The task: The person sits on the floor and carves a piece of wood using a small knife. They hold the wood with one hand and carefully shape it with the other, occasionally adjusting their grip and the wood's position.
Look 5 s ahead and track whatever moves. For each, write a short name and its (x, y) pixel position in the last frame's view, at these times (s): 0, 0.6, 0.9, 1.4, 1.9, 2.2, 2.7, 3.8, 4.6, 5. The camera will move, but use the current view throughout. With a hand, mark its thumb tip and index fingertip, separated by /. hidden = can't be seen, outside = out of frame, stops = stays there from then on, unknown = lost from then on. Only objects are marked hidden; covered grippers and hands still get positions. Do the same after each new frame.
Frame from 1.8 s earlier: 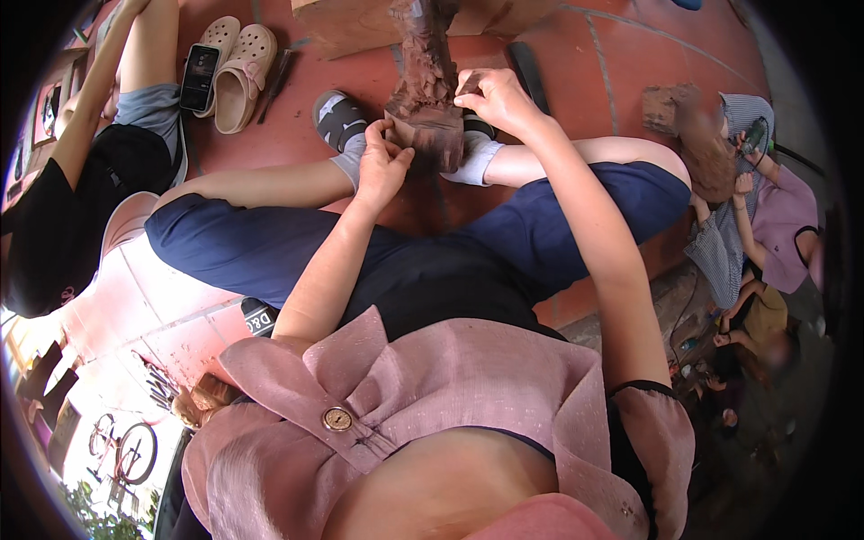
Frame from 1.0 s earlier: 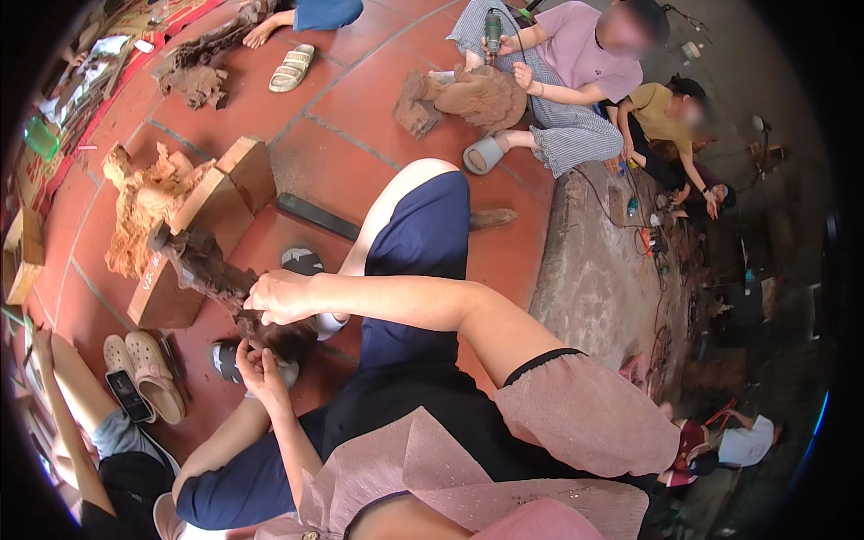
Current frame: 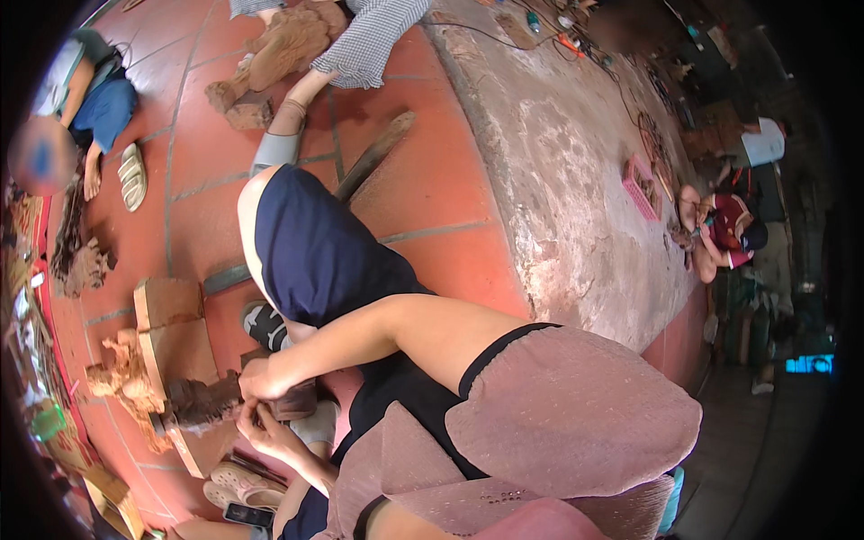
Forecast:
small flat metal carving knife: hidden (205, 327) (213, 350) (201, 325) (257, 370) (250, 366) (255, 358) (269, 367) (264, 364) (217, 320)
left hand: (254, 410)/(249, 404) (278, 368)/(252, 363) (286, 368)/(255, 362) (301, 397)/(274, 390) (316, 418)/(299, 413) (310, 419)/(296, 414) (308, 414)/(297, 409) (306, 411)/(296, 404) (306, 410)/(296, 404) (293, 425)/(283, 419)
right hand: (259, 406)/(260, 401) (228, 364)/(231, 354) (228, 389)/(228, 383) (219, 374)/(221, 369) (264, 375)/(259, 373) (265, 374)/(260, 368) (273, 370)/(267, 365) (274, 371)/(268, 369) (272, 372)/(266, 370) (234, 349)/(230, 349)

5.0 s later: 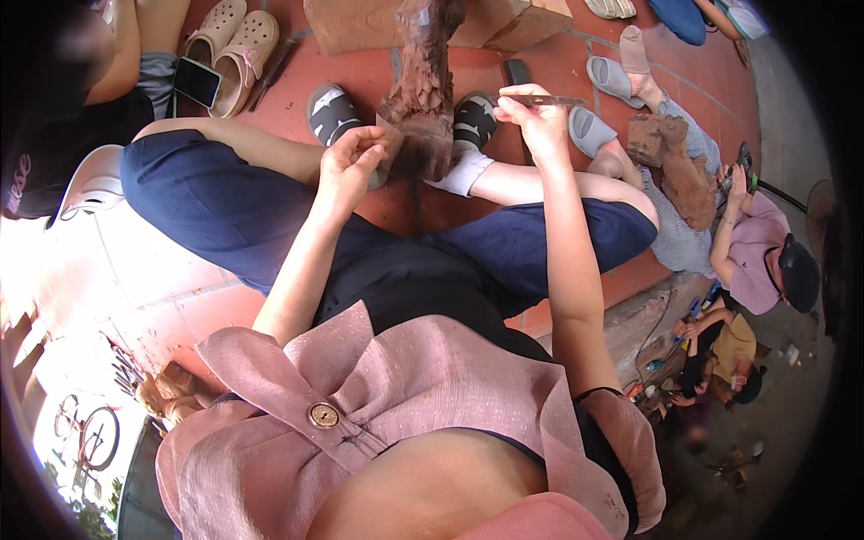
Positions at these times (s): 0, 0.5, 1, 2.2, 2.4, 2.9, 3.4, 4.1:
small flat metal carving knife: (540, 100) (458, 129) (443, 136) (436, 127) (450, 150) (457, 110) (438, 71) (444, 74)
left hand: (380, 148)/(383, 132) (384, 158)/(386, 146) (392, 157)/(395, 145) (446, 147)/(440, 158) (458, 160)/(456, 175) (452, 154)/(450, 160) (429, 119)/(451, 77) (438, 132)/(451, 82)
right hand: (496, 102)/(496, 97) (444, 131)/(451, 129) (441, 135)/(447, 133) (433, 111)/(442, 108) (440, 124)/(445, 116) (459, 115)/(449, 110) (445, 88)/(446, 70) (451, 92)/(448, 74)

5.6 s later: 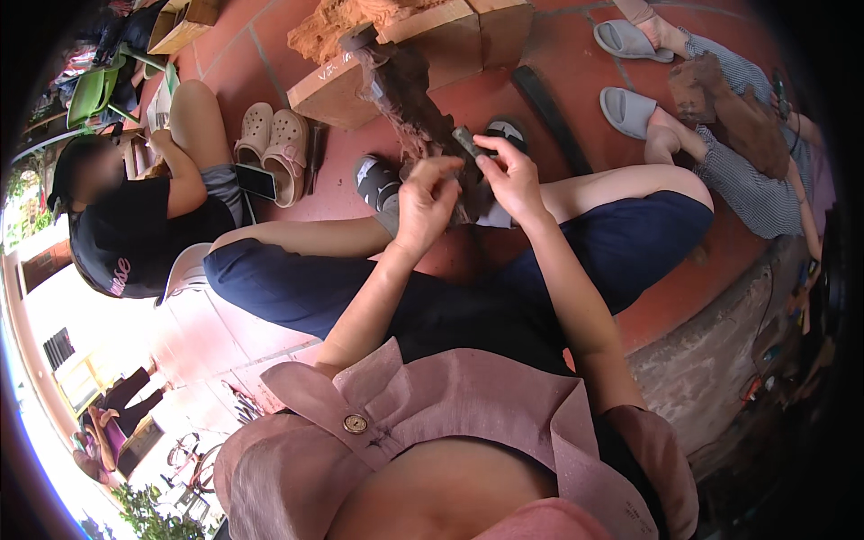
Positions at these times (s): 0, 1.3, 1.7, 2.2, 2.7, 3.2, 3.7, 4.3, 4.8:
small flat metal carving knife: (471, 147) (409, 97) (406, 93) (415, 120) (446, 130) (463, 185) (548, 123) (578, 154) (533, 156)
left hand: (451, 185)/(451, 157) (409, 119)/(364, 80) (409, 119)/(364, 79) (411, 123)/(366, 83) (404, 134)/(367, 107) (425, 156)/(439, 156) (492, 148)/(502, 146) (474, 131)/(477, 137) (420, 101)/(416, 77)
right hand: (480, 160)/(478, 142) (417, 113)/(416, 86) (413, 108)/(409, 88) (423, 128)/(418, 111) (454, 153)/(447, 134) (477, 212)/(464, 205) (530, 162)/(525, 154) (555, 145)/(547, 160) (511, 150)/(499, 143)

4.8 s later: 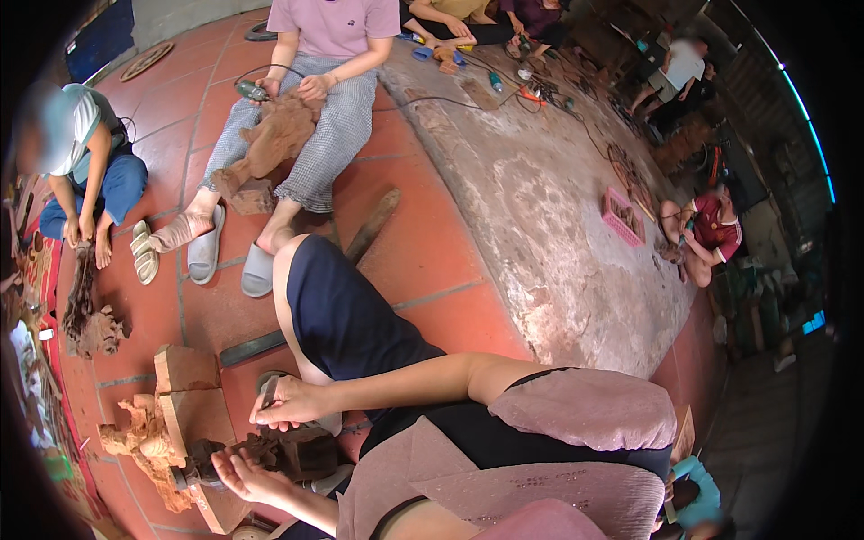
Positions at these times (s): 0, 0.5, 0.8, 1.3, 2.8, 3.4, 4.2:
small flat metal carving knife: (266, 400) (277, 411) (277, 409) (256, 431) (260, 435) (275, 419) (249, 434)
left hand: (228, 459)/(211, 454) (175, 462)/(159, 471) (189, 490)/(181, 508) (214, 459)/(196, 486) (170, 464)/(170, 485) (170, 462)/(166, 480) (168, 459)/(164, 477)
right hand: (259, 419)/(257, 421) (274, 438)/(272, 433) (267, 438)/(276, 439) (253, 433)/(255, 435) (261, 444)/(256, 441) (271, 431)/(265, 427) (248, 426)/(243, 426)

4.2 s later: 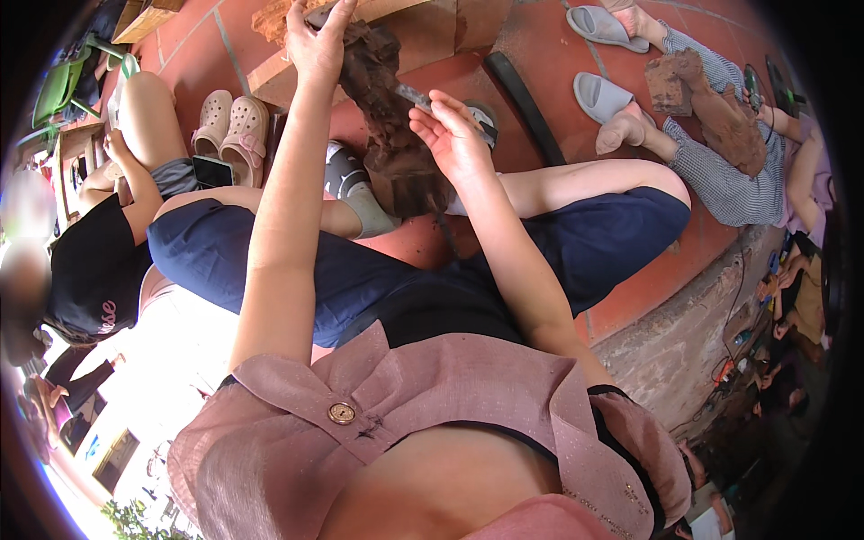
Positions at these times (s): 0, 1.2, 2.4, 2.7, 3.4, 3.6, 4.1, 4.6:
small flat metal carving knife: (425, 105) (428, 110) (437, 112) (441, 124) (450, 119) (446, 129) (454, 126) (447, 121)
right hand: (439, 104)/(434, 96) (427, 106)/(424, 101) (436, 110)/(435, 106) (442, 119)/(440, 114) (437, 113)/(438, 106) (436, 121)/(435, 115) (444, 119)/(441, 114) (432, 112)/(425, 104)

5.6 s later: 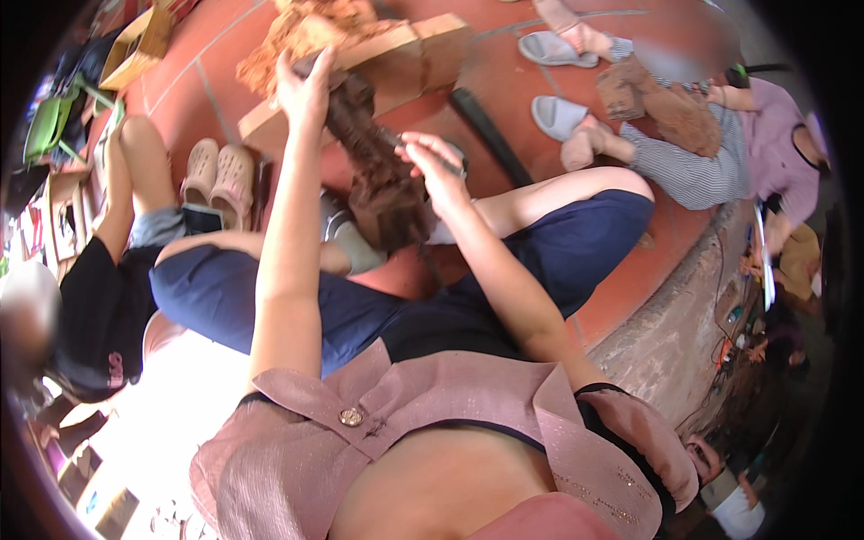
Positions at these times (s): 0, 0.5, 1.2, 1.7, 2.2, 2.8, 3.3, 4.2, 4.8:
small flat metal carving knife: (425, 151) (424, 161) (401, 146) (402, 129) (451, 165) (452, 171) (417, 114) (377, 87) (399, 81)
left hand: (333, 51)/(287, 53) (301, 51)/(285, 52) (302, 51)/(286, 52) (301, 53)/(284, 55) (336, 69)/(299, 55) (352, 106)/(313, 98) (355, 104)/(319, 95) (362, 104)/(322, 95) (364, 101)/(323, 93)
right hand: (413, 148)/(407, 139) (421, 153)/(411, 149) (408, 140)/(401, 140) (411, 124)/(403, 121) (455, 160)/(443, 149) (463, 171)/(454, 161) (409, 114)/(406, 104) (363, 87)/(357, 82) (387, 77)/(377, 72)

